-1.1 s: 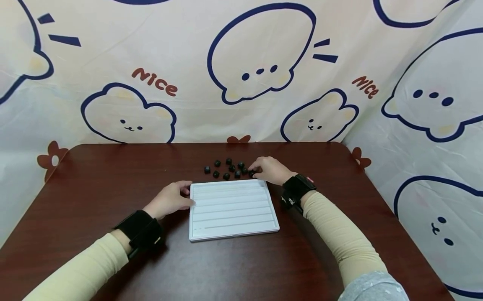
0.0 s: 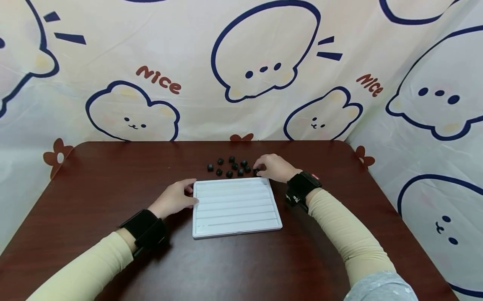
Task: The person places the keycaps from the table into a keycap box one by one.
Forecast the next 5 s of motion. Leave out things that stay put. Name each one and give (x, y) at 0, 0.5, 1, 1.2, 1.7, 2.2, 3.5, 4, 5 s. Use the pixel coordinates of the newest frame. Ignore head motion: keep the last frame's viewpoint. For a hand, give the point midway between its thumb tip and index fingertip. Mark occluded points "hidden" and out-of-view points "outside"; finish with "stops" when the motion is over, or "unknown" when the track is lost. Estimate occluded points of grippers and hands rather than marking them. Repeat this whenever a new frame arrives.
black keycap: (256, 171) (257, 171) (252, 174) (249, 176) (241, 180) (234, 182) (218, 183) (215, 184) (203, 184)
right hand: (263, 172) (265, 171) (260, 176) (256, 178) (249, 182) (242, 184) (225, 186) (222, 186) (210, 186)

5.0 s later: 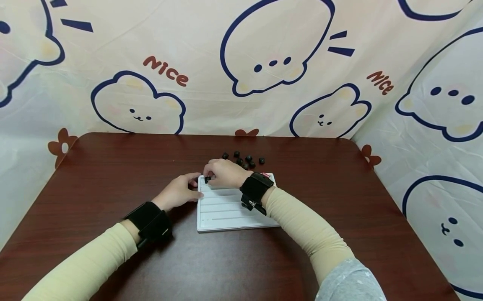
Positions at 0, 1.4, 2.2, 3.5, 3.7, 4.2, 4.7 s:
right hand: (215, 181) (211, 181) (211, 181) (247, 163) (258, 162) (269, 162) (268, 163)

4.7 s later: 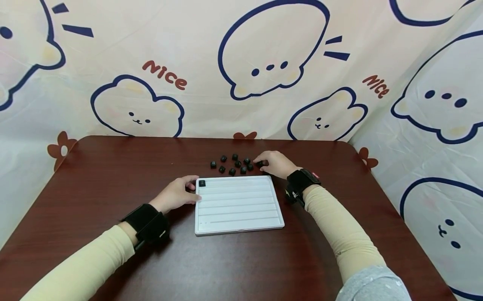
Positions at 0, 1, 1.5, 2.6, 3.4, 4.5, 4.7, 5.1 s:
black keycap: (260, 164) (259, 163) (260, 165) (257, 170) (241, 177) (225, 177) (222, 177) (218, 180)
right hand: (266, 166) (266, 164) (267, 165) (264, 172) (247, 180) (231, 179) (229, 180) (225, 182)

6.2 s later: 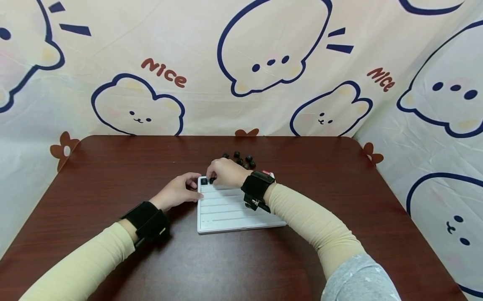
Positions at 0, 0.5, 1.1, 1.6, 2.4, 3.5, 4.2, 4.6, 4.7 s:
right hand: (219, 182) (219, 182) (219, 182) (219, 182) (219, 182) (249, 154) (255, 159) stops

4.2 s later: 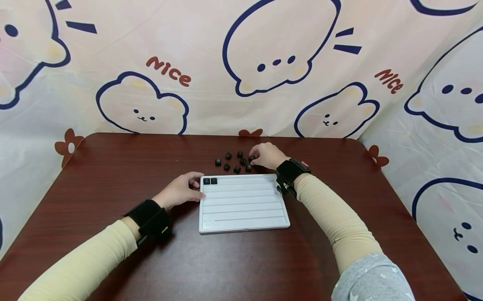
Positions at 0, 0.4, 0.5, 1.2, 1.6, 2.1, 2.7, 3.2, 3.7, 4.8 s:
black keycap: (251, 159) (253, 160) (254, 159) (261, 163) (259, 164) (257, 168) (249, 171) (240, 174) (233, 176) (222, 179)
right hand: (258, 160) (261, 160) (261, 159) (268, 163) (267, 165) (265, 170) (257, 173) (248, 176) (241, 178) (231, 181)

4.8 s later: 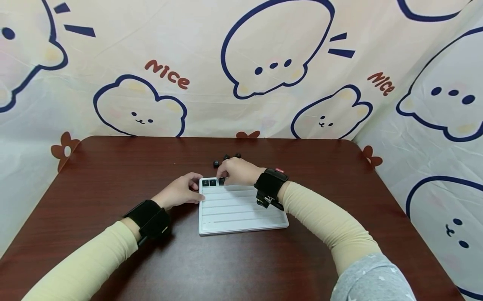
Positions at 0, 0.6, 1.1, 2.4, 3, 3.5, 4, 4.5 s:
right hand: (229, 182) (228, 183) (228, 183) (261, 166) (262, 170) stops

